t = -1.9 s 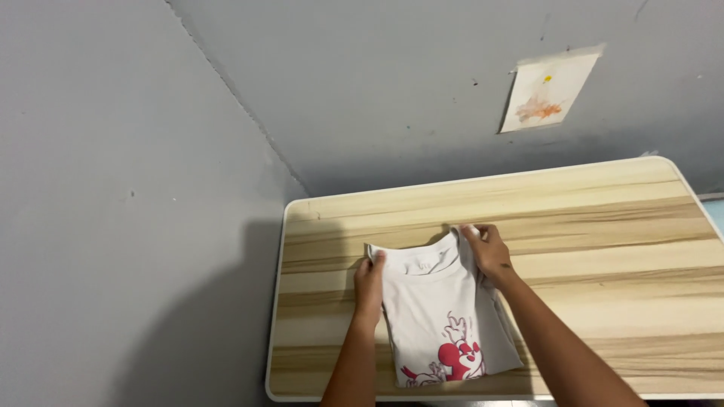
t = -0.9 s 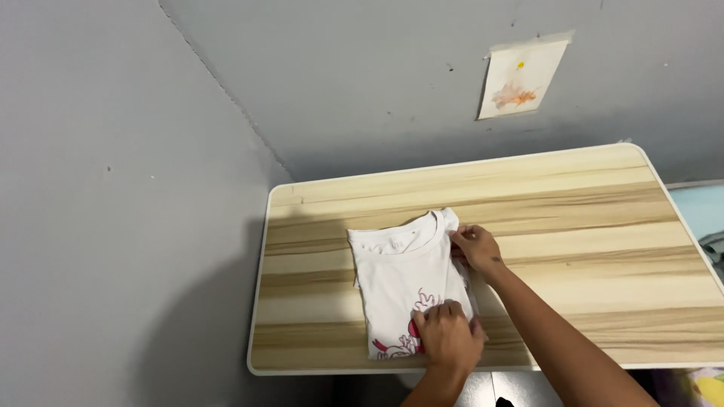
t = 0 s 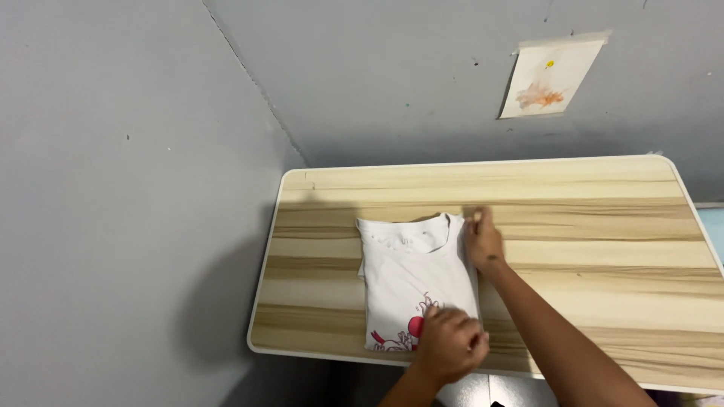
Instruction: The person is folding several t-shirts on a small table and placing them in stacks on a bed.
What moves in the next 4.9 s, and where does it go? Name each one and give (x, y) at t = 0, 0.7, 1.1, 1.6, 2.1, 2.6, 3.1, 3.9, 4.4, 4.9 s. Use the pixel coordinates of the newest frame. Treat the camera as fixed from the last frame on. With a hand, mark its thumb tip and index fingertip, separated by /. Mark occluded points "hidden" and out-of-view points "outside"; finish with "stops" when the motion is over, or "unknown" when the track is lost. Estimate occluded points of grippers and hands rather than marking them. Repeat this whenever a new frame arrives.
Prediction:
white t-shirt with red cartoon mouse print: (417, 284) (429, 286) (428, 289) (463, 282) outside outside outside outside stops
left hand: (476, 335)/(468, 337) (382, 278)/(369, 263) (380, 279)/(351, 274) (421, 267)/(424, 263) (653, 343)/(648, 339) outside outside outside outside outside
right hand: (469, 219)/(472, 215) (449, 263)/(479, 257) (458, 263)/(492, 258) (484, 267)/(474, 257) outside outside outside outside outside outside

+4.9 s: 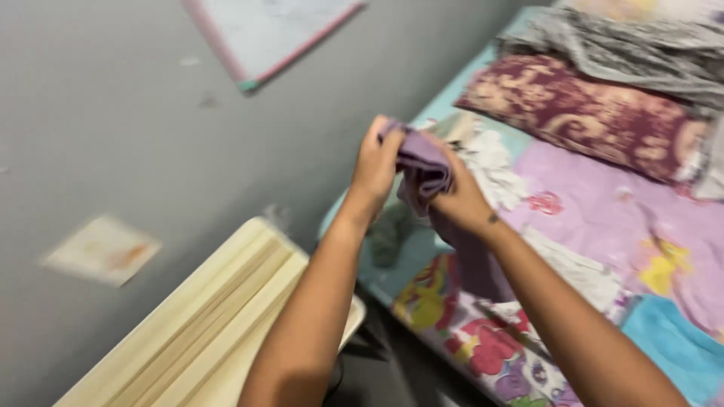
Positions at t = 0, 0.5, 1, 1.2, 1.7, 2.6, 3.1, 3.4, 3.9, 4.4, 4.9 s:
purple t-shirt: (450, 220) (252, 307) outside outside outside outside outside outside outside outside outside
left hand: (401, 132)/(406, 126) (129, 208)/(140, 180) outside outside outside outside outside outside outside outside outside
right hand: (422, 195)/(423, 140) (218, 190)/(195, 190) outside outside outside outside outside outside outside (20, 248)/(36, 259) outside

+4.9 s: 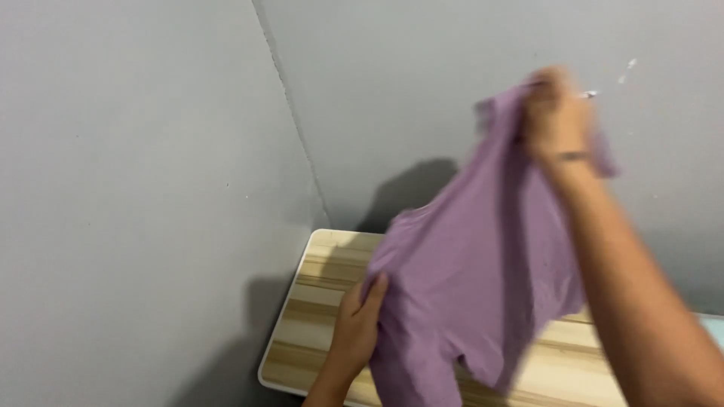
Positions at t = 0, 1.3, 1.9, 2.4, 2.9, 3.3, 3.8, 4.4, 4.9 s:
purple t-shirt: (475, 254) (457, 313) (471, 313) (473, 309) (476, 304) (479, 304) (475, 305) (470, 318) (462, 289)
left hand: (384, 277)/(394, 282) (385, 337)/(388, 325) (377, 401)/(388, 370) (375, 327)/(372, 332) (382, 354)/(387, 329) (385, 337)/(388, 321) (385, 336)/(394, 325) (369, 333)/(376, 336) (365, 286)/(366, 291)
right hand: (533, 97)/(531, 89) (539, 337)/(562, 316) (573, 352)/(579, 356) (588, 386)/(586, 373) outside/(587, 367) (603, 396)/(601, 377) (606, 389)/(603, 371) (623, 355)/(606, 360) (574, 325)/(571, 325)

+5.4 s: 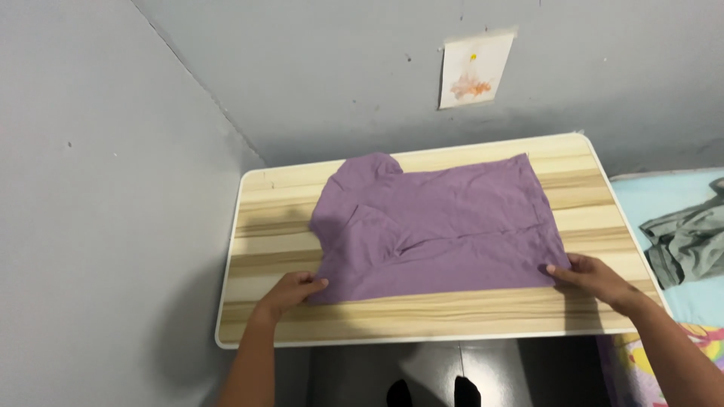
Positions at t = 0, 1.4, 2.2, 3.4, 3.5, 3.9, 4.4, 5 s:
purple t-shirt: (433, 234) (433, 247) (443, 241) (431, 252) (433, 251) (436, 257) (426, 263) (434, 265)
left hand: (325, 286)/(324, 286) (334, 262)/(319, 244) (355, 252)/(349, 239) (346, 190)/(335, 185) (344, 179)/(330, 175) (350, 176)/(342, 176) (323, 273)/(322, 257) (321, 234)/(314, 244)
right hand: (548, 269)/(547, 269) (537, 254)/(548, 229) (394, 264)/(401, 254) (511, 202)/(522, 190) (514, 190)/(537, 179) (497, 186)/(511, 189) (530, 240)/(529, 227) (505, 241)/(494, 227)

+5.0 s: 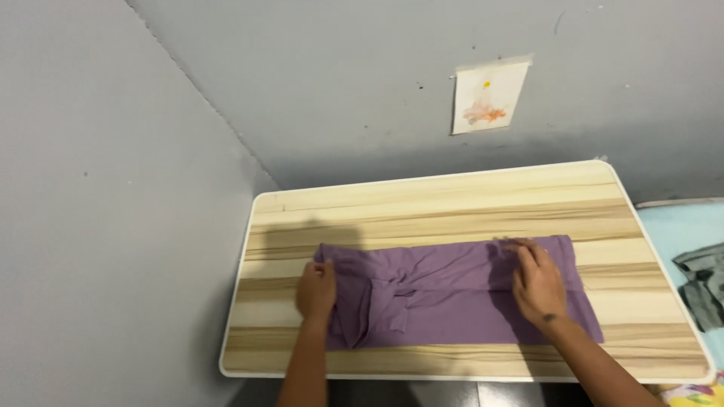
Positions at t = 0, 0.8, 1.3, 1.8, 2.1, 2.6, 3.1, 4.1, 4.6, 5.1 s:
purple t-shirt: (450, 294) (460, 295) (461, 298) (464, 296) (464, 297) (471, 302) (469, 296) (423, 294) (424, 296) (405, 301)
left hand: (329, 260)/(322, 270) (342, 285)/(343, 277) (378, 330)/(369, 299) (343, 271)/(343, 279) (349, 273)/(338, 262) (386, 280)/(369, 262) (552, 290)/(532, 256) (465, 291)/(451, 277) (500, 282)/(482, 256) (422, 297)/(428, 277)
right hand: (526, 269)/(513, 252) (417, 290)/(382, 262) (408, 309)/(414, 302) (399, 269)/(407, 258) (421, 268)/(433, 248) (589, 269)/(612, 257) (575, 271)/(573, 268) (493, 272)/(489, 249) (503, 276)/(519, 263) (414, 281)/(419, 268)

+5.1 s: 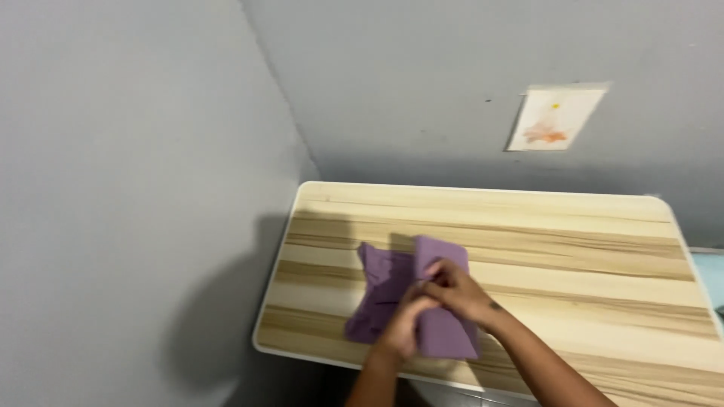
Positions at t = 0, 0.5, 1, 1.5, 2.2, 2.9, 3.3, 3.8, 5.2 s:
purple t-shirt: (416, 301) (408, 299) (411, 295) (423, 297) (452, 312) (463, 317) (489, 314) (643, 383) outside
left hand: (434, 299)/(442, 281) (373, 285)/(375, 273) (413, 282)/(403, 251) (418, 279)/(403, 280) (417, 280)/(417, 285) (449, 324)/(439, 303) (466, 315)/(452, 287) (611, 377)/(601, 330) outside
right hand: (428, 283)/(433, 273) (432, 272)/(429, 266) (419, 286)/(424, 258) (437, 298)/(444, 278) (471, 333)/(469, 308) (487, 318)/(500, 315) (528, 316)/(517, 307) outside/(685, 386) outside

